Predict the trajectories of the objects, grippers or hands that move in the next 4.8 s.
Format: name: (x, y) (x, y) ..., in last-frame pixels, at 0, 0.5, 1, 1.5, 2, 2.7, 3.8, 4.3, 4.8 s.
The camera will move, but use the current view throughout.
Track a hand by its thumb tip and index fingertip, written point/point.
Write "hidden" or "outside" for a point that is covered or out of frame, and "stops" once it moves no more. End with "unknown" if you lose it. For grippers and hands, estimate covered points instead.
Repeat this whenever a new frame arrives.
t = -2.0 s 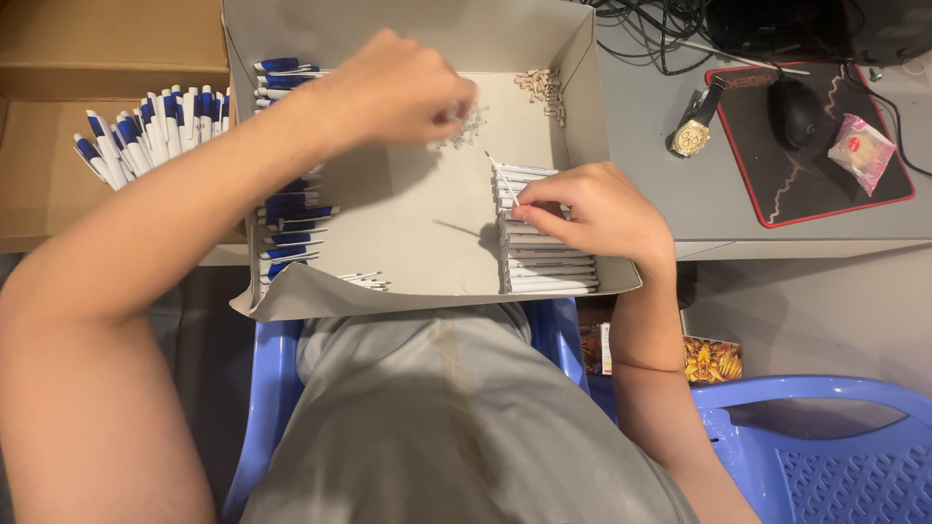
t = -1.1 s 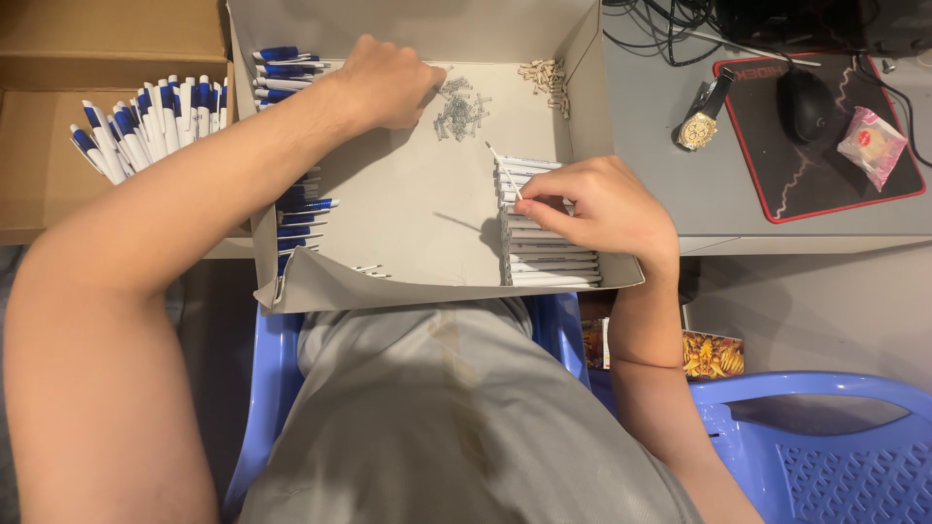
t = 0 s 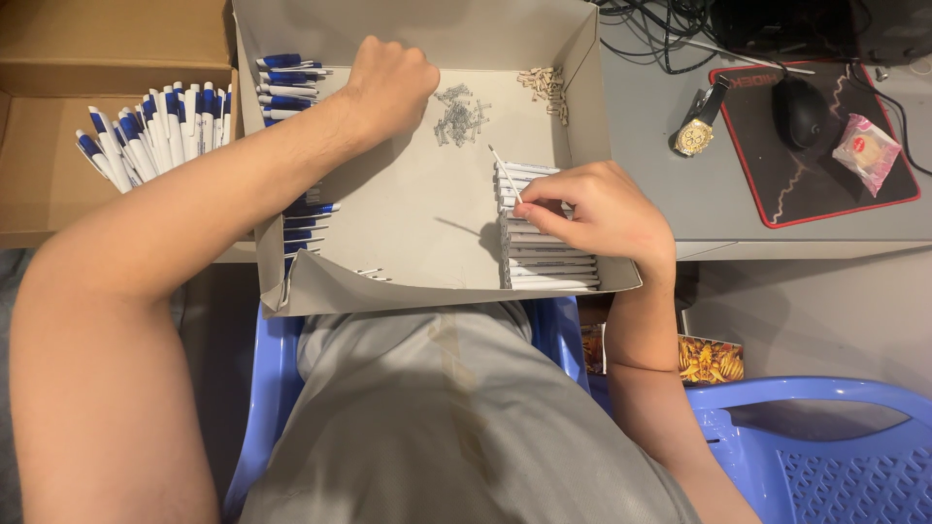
thin white ink refill: (508, 178) (508, 177) (510, 177) (509, 175) (508, 175) (509, 175) (513, 163) stops
left hand: (394, 93)/(403, 104) (389, 95)/(403, 105) (397, 94)/(400, 97) (384, 90)/(397, 97) (391, 104)/(406, 115) (412, 108)/(414, 117) (464, 97)/(468, 108) (480, 112)/(477, 118) (487, 109)/(519, 81)

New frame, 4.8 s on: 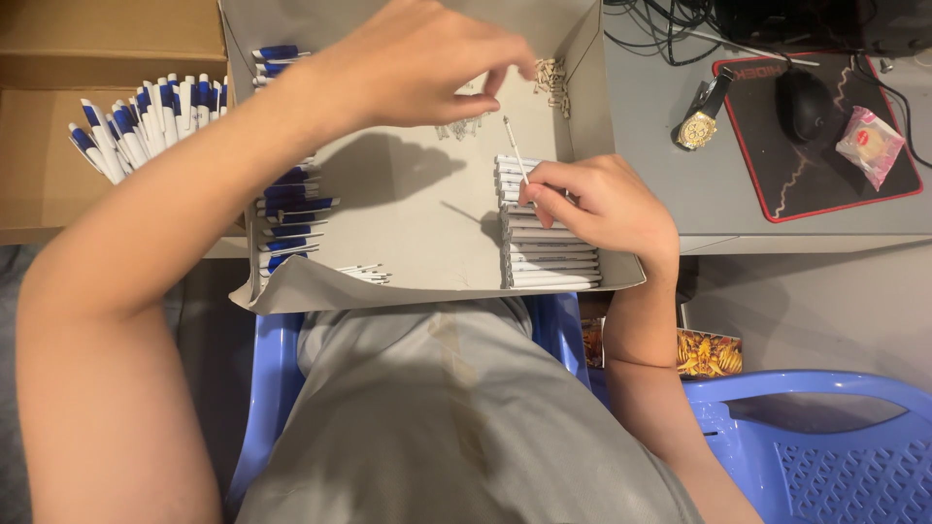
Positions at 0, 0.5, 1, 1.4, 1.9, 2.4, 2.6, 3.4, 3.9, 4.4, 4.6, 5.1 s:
thin white ink refill: (518, 156) (513, 161) (514, 162) (514, 161) (516, 160) (517, 156) (516, 156) (506, 159) (508, 171) (514, 181) (520, 183) (537, 189)
white pen barrel: (532, 160) (532, 160) (529, 163) (522, 156) (515, 82) (481, 74) (475, 90) (470, 127) hidden hidden hidden (498, 189)
small metal spring: (507, 122) (497, 128) (495, 130) (496, 127) (500, 125) (503, 122) (500, 122) (479, 131) hidden hidden hidden hidden
left hand: (488, 103)/(521, 74) (488, 150)/(475, 156) (491, 151)/(477, 154) (486, 140)/(478, 140) (492, 63)/(497, 51) (471, 72)/(484, 64) (479, 107)/(484, 83) (468, 121)/(465, 108) (414, 125)/(440, 143) (457, 156)/(451, 164) (472, 174)/(456, 170) (481, 184)/(484, 172)
right hand: (534, 189)/(537, 210) (531, 190)/(534, 212) (530, 192)/(535, 211) (530, 191)/(534, 210) (531, 190)/(536, 212) (531, 191)/(534, 206) (532, 189)/(536, 209) (538, 187)/(546, 214) (540, 188)/(553, 214) (536, 190)/(565, 214) (536, 190)/(564, 211) (537, 194)/(551, 209)

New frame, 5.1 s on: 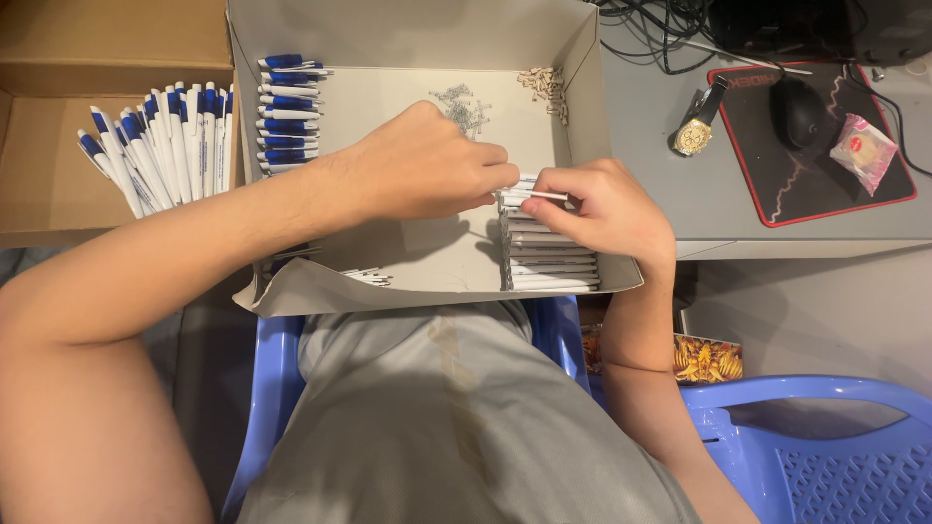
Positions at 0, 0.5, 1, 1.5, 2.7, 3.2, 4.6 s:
white pen barrel: (498, 194) (513, 191) (516, 203) (528, 195) stops
left hand: (481, 189)/(485, 177) (506, 187)/(497, 167) (540, 183)/(522, 177) (543, 165)/(525, 168) (537, 169)/(538, 162) (542, 82)/(531, 93) (519, 77)/(514, 75)
right hand: (536, 199)/(550, 214) (527, 206)/(531, 209) (526, 206)/(550, 211) (529, 202)/(540, 214) (531, 200)/(538, 217) (526, 208)/(530, 220) (524, 207)/(552, 220)

